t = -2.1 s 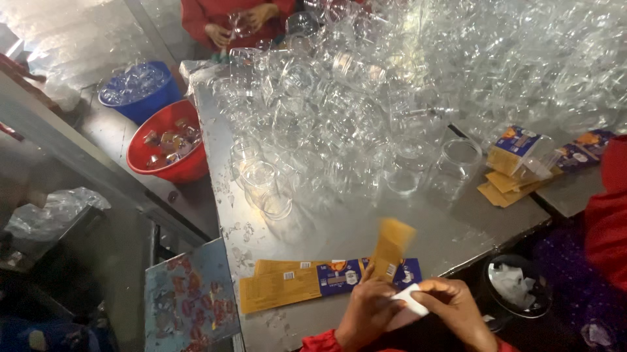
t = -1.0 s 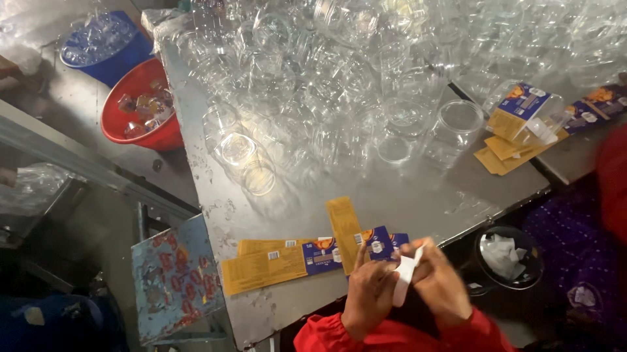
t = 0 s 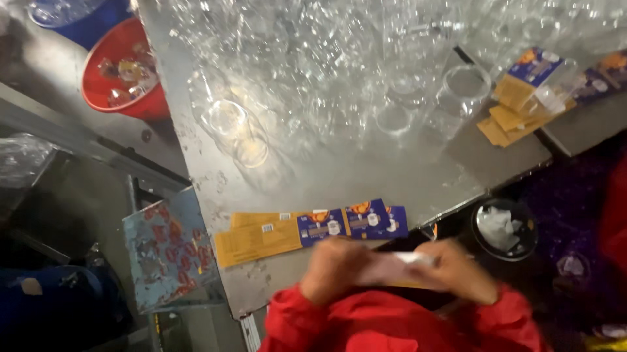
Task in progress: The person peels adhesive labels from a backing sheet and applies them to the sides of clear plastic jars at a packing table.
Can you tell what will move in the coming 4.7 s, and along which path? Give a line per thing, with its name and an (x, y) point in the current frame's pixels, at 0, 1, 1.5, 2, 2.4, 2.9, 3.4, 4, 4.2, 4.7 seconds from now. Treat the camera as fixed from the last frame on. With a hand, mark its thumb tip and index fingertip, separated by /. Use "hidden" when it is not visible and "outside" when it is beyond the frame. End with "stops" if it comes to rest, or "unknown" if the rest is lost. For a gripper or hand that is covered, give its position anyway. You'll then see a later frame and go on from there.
purple and yellow label: (392, 269) (400, 275) (400, 276) (388, 279) (396, 264) (354, 253) (452, 258) (465, 257) (468, 257) (463, 294)
clear plastic jar: hidden hidden hidden hidden hidden hidden hidden (297, 181) (295, 171) (393, 276)
left hand: (368, 262)/(364, 257) (397, 283)/(392, 265) (395, 287)/(390, 264) (382, 269)/(386, 265) (383, 261)/(385, 252) (340, 242)/(341, 234) (315, 195)/(289, 176) (327, 199)/(301, 169) (287, 170)/(241, 155) (381, 294)/(404, 261)
right hand: (408, 267)/(416, 265) (411, 265)/(409, 267) (409, 267)/(407, 271) (392, 265)/(390, 253) (481, 229)/(469, 239) (465, 222)/(468, 214) (484, 246)/(484, 248) (507, 252)/(509, 250) (516, 252)/(515, 248) (472, 268)/(473, 260)

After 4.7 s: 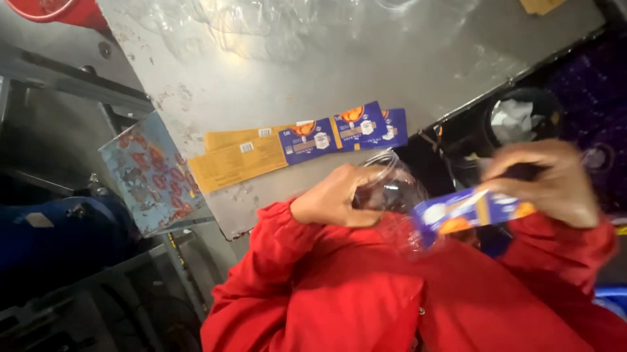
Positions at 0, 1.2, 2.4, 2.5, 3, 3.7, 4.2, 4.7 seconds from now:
purple and yellow label: (470, 210) (416, 169) (422, 189) (430, 189) (409, 165) (469, 46) stops
clear plastic jar: (392, 198) (409, 160) (400, 190) (403, 191) (407, 172) (502, 23) stops
purple and yellow label: (282, 150) (282, 150) (282, 150) (282, 150) (282, 150) (288, 159) (291, 156) (447, 65)
left hand: (377, 217)/(407, 180) (388, 162)/(376, 130) (417, 215)/(404, 174) (419, 216)/(406, 189) (393, 172)/(384, 143) (361, 161)/(363, 150) (370, 155)/(362, 155) (396, 167)/(380, 131)
right hand: (486, 183)/(488, 175) (408, 217)/(422, 214) (439, 194)/(446, 180) (442, 189)/(455, 158) (426, 212)/(413, 131) (458, 127)/(474, 105) (392, 161)/(399, 139) (546, 106)/(545, 112)

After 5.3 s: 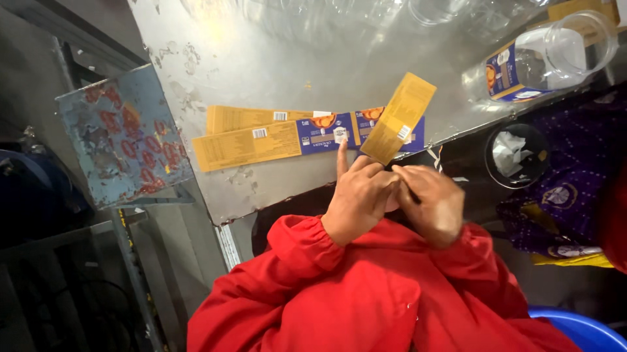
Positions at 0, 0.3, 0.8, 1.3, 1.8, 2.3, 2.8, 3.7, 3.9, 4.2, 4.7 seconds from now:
purple and yellow label: (392, 132) (389, 136) (387, 142) (427, 168) (410, 172) (403, 202) (393, 193) (400, 189) (394, 187) (397, 191) (394, 185)
left hand: (390, 187)/(397, 182) (389, 185)/(399, 177) (387, 179)/(396, 175) (386, 158)/(379, 148) (362, 169)/(350, 167) (402, 194)/(394, 187) (393, 183)/(394, 175) (394, 183)/(400, 174) (393, 178)/(396, 172) (396, 187)/(399, 178) (382, 191)/(392, 177)
right hand: (400, 184)/(400, 167) (451, 155)/(433, 162) (451, 158)/(447, 157) (421, 179)/(421, 179) (449, 178)/(449, 172) (418, 193)/(415, 194) (399, 182)/(400, 169) (441, 162)/(434, 165) (416, 175)/(415, 165) (422, 168)/(415, 169) (395, 182)/(400, 171)

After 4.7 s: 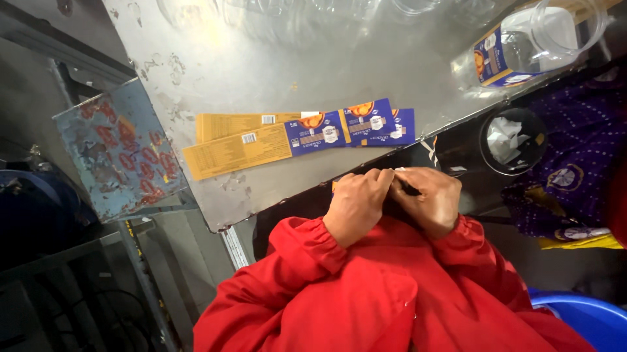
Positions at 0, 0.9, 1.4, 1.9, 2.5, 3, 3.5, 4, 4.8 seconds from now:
purple and yellow label: (390, 186) (398, 186) (400, 190) (397, 192) (399, 191) (391, 177) (417, 169) (452, 180) (491, 168)
clear plastic jar: hidden hidden hidden hidden hidden hidden hidden outside (358, 129)
left hand: (378, 192)/(387, 178) (387, 182)/(389, 172) (389, 183)/(392, 173) (392, 187)/(393, 175) (394, 182)/(399, 174) (376, 170)/(380, 161) (409, 165)/(408, 140) outside (338, 137)/(330, 115)
right hand: (391, 182)/(395, 171) (527, 149)/(505, 157) (491, 151)/(493, 149) (407, 185)/(415, 175) (437, 163)/(430, 166) (493, 156)/(495, 160) (418, 201)/(415, 188) (479, 183)/(474, 175) (529, 164)/(517, 159)

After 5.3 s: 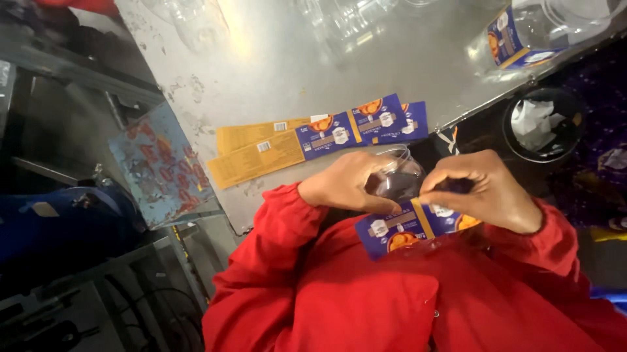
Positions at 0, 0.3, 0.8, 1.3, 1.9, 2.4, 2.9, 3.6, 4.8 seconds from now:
purple and yellow label: (416, 223) (411, 210) (427, 154) (432, 145) (433, 172) (443, 166) (447, 165) (438, 233) (441, 66)
clear plastic jar: (404, 191) (418, 194) (435, 151) (434, 139) (430, 171) (432, 167) (436, 169) (412, 226) (457, 36)
purple and yellow label: (299, 145) (299, 145) (299, 145) (299, 145) (299, 145) (299, 145) (299, 145) (299, 145) (403, 186)
left hand: (396, 212)/(415, 168) (387, 199)/(408, 154) (400, 135)/(399, 105) (399, 151)/(392, 120) (407, 201)/(396, 146) (411, 184)/(396, 142) (420, 193)/(394, 143) (406, 256)/(412, 212) (412, 200)/(417, 189)
right hand: (430, 197)/(430, 189) (484, 204)/(491, 183) (472, 157)/(470, 149) (431, 189)/(432, 183) (426, 221)/(428, 218) (439, 192)/(448, 183) (446, 191)/(455, 181) (447, 236)/(421, 154) (418, 181)/(425, 186)

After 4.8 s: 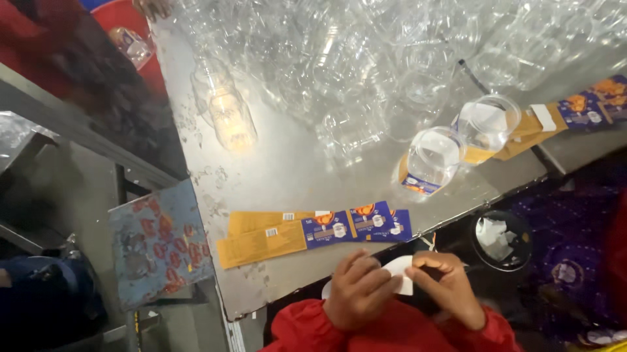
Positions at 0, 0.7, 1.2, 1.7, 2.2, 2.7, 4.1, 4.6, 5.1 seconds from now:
purple and yellow label: (394, 274) (380, 267) (375, 254) (415, 235) (390, 237) (399, 269) (391, 261) (405, 276) (481, 272)
left hand: (402, 283)/(406, 272) (378, 265)/(374, 265) (370, 234)/(369, 227) (391, 244)/(393, 232) (349, 221)/(344, 224) (393, 260)/(396, 252) (371, 246)/(380, 243) (393, 245)/(401, 240) (344, 170)/(345, 165)
right hand: (406, 271)/(413, 276) (385, 262)/(385, 250) (432, 233)/(425, 234) (422, 246)/(415, 247) (450, 245)/(443, 240) (412, 258)/(409, 255) (506, 224)/(505, 228) (425, 284)/(426, 281) (510, 279)/(506, 271)

